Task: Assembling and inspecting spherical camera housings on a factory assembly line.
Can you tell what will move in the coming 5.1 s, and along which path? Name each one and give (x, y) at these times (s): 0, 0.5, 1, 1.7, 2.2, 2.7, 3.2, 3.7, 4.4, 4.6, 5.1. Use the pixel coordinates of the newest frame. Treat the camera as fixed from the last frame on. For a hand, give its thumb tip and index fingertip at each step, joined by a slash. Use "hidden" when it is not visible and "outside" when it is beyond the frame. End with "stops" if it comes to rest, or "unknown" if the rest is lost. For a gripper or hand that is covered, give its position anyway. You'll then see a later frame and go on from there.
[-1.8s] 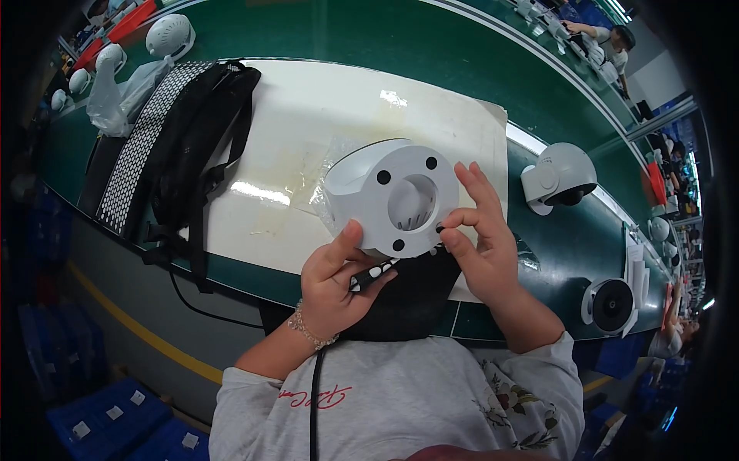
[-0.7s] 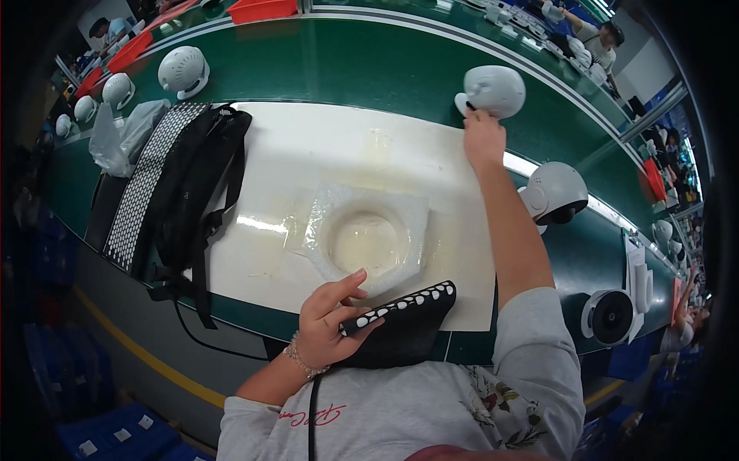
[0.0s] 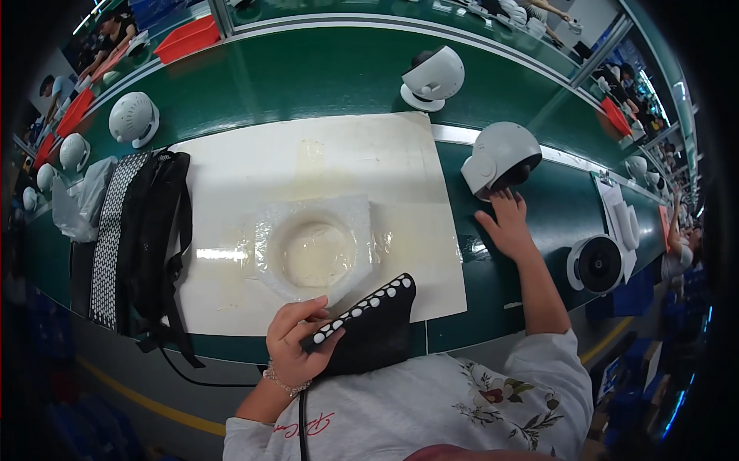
white spherical housing with ring base: (502, 159) (379, 216) (312, 266) (312, 266) (312, 266) (312, 266) (315, 261) (327, 253) (327, 250) (327, 250) (333, 246)
black sheet of adhesive rubber pads: (369, 327) (364, 333) (357, 337) (348, 341) (352, 348) (342, 351) (357, 331) (353, 335) (354, 338) stops
left hand: (341, 328)/(321, 323) (343, 330)/(324, 326) (335, 336)/(320, 329) (328, 339)/(308, 338) (334, 344)/(315, 344) (334, 345)/(321, 338) (335, 329)/(324, 322) (337, 325)/(327, 318) (339, 325)/(326, 315) (338, 323)/(323, 316) (336, 322)/(318, 319)
right hand: (483, 213)/(492, 189) (421, 210)/(428, 184) (341, 286)/(345, 240) (390, 305)/(393, 291) (384, 310)/(379, 301) (378, 318)/(372, 330) (362, 229)/(351, 162) (325, 241)/(307, 158) (341, 297)/(338, 289) (338, 298)/(340, 293) (354, 312)/(343, 303)

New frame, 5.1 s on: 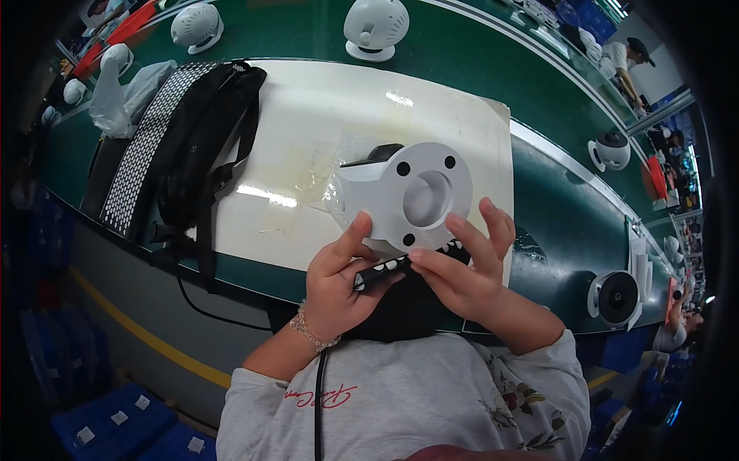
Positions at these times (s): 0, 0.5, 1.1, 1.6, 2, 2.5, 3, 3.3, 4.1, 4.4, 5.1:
white spherical housing with ring base: (405, 197) (408, 197) (414, 198) (572, 102) (638, 166) stops
white spherical housing with ring base: (375, 27) (375, 27) (375, 27) (375, 27) (375, 27) (471, 93) (408, 183) stops
black sheet of adhesive rubber pads: (406, 300) (412, 294) (413, 295) (419, 290) (407, 284) (389, 285) (376, 291) (413, 280) (413, 289) stops
left hand: (390, 274)/(375, 266) (388, 275)/(369, 272) (388, 283)/(378, 270) (391, 284)/(381, 268) (377, 279)/(371, 247) (369, 271)/(356, 245) (347, 273)/(329, 249) (367, 274)/(340, 240) (378, 274)/(361, 272) (378, 274)/(362, 273) (378, 279)/(356, 275)
right hand: (423, 264)/(420, 250) (454, 232)/(457, 231) (467, 218)/(449, 187) (534, 127)/(535, 119) (423, 91)/(434, 81) (488, 82)/(479, 89) (452, 190)/(452, 149) (452, 269)/(469, 212) (479, 243)/(485, 233) (469, 249)/(485, 241) (471, 250)/(517, 225)

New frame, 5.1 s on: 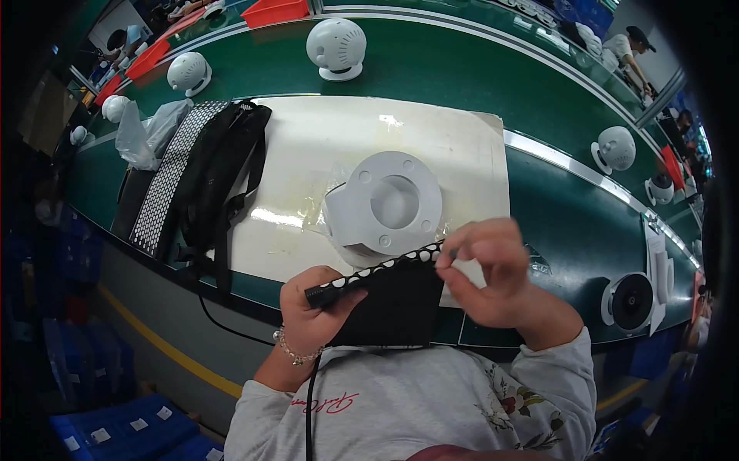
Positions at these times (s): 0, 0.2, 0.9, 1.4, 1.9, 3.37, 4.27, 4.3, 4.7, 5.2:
white spherical housing with ring base: (383, 207) (383, 207) (382, 216) (363, 217) (361, 216) (381, 212) (564, 100) (571, 101) (572, 138) (572, 138)
white spherical housing with ring base: (336, 48) (336, 48) (336, 48) (336, 48) (336, 48) (336, 48) (336, 48) (336, 48) (336, 48) (509, 82)
black sheet of adhesive rubber pads: (387, 297) (404, 299) (398, 304) (394, 304) (395, 308) (399, 305) (400, 296) stops
left hand: (365, 293)/(345, 289) (377, 289)/(361, 276) (378, 288)/(369, 279) (381, 288)/(374, 277) (383, 285)/(368, 279) (385, 288)/(375, 270) (379, 289)/(361, 284) (378, 289)/(361, 284) (371, 289)/(359, 282) (375, 284)/(365, 274)
right hand: (445, 263)/(469, 235) (439, 177)/(471, 107) (431, 204)/(440, 166) (387, 196)/(377, 131) (410, 249)/(412, 238) (439, 245)/(439, 235) (544, 136)/(547, 124) (546, 136)/(549, 125) (483, 120)/(489, 113) (499, 97)/(505, 89)

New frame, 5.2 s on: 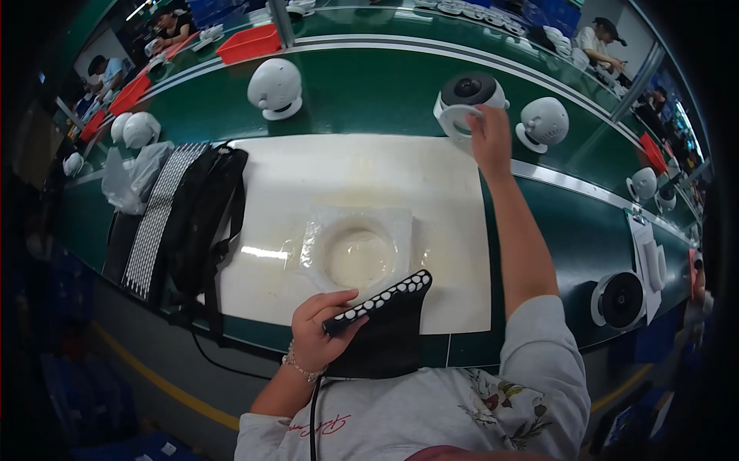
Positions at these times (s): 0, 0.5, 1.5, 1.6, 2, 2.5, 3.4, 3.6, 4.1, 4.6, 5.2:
white spherical housing with ring base: (470, 108) (356, 251) (342, 259) (342, 259) (347, 257) (336, 260) (333, 267) (332, 267) (320, 265) (331, 263) (337, 261)
black sheet of adhesive rubber pads: (381, 327) (376, 335) (363, 351) (364, 351) (384, 334) (388, 332) (388, 337) (387, 338) (383, 338) (384, 341) (386, 347)
left hand: (360, 318)/(349, 310) (355, 324)/(346, 318) (362, 328)/(346, 329) (363, 329)/(348, 326) (368, 319)/(355, 310) (369, 321)/(360, 313) (371, 322)/(360, 314) (372, 322)/(362, 312) (365, 326)/(362, 312) (364, 325)/(365, 309) (363, 336)/(366, 315)
right hand: (466, 118)/(472, 108) (372, 227)/(364, 198) (369, 330)/(362, 336) (370, 334)/(359, 340) (387, 212)/(390, 142) (396, 224)/(378, 193) (356, 238)/(338, 177) (358, 241)/(341, 193) (366, 285)/(346, 250) (380, 293)/(383, 282) (388, 334)/(381, 327)

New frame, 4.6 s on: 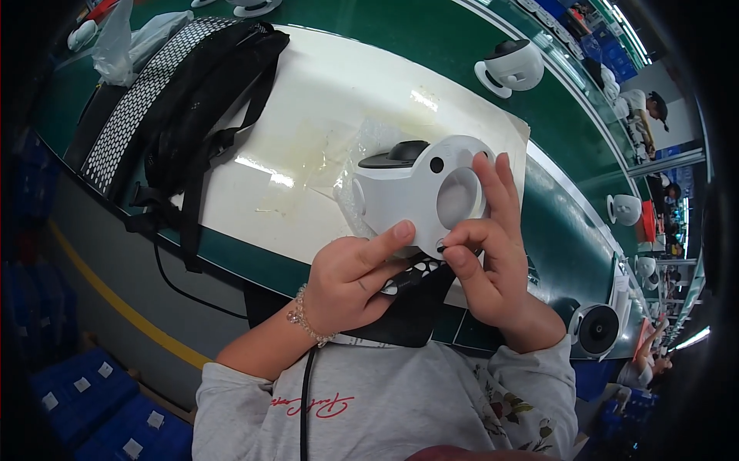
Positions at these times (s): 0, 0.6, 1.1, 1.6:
white spherical housing with ring base: (423, 196) (436, 197) (442, 195) (451, 194)
right hand: (447, 249)/(451, 237) (428, 298)/(428, 289) (482, 239)/(482, 231) (493, 226)/(473, 187)

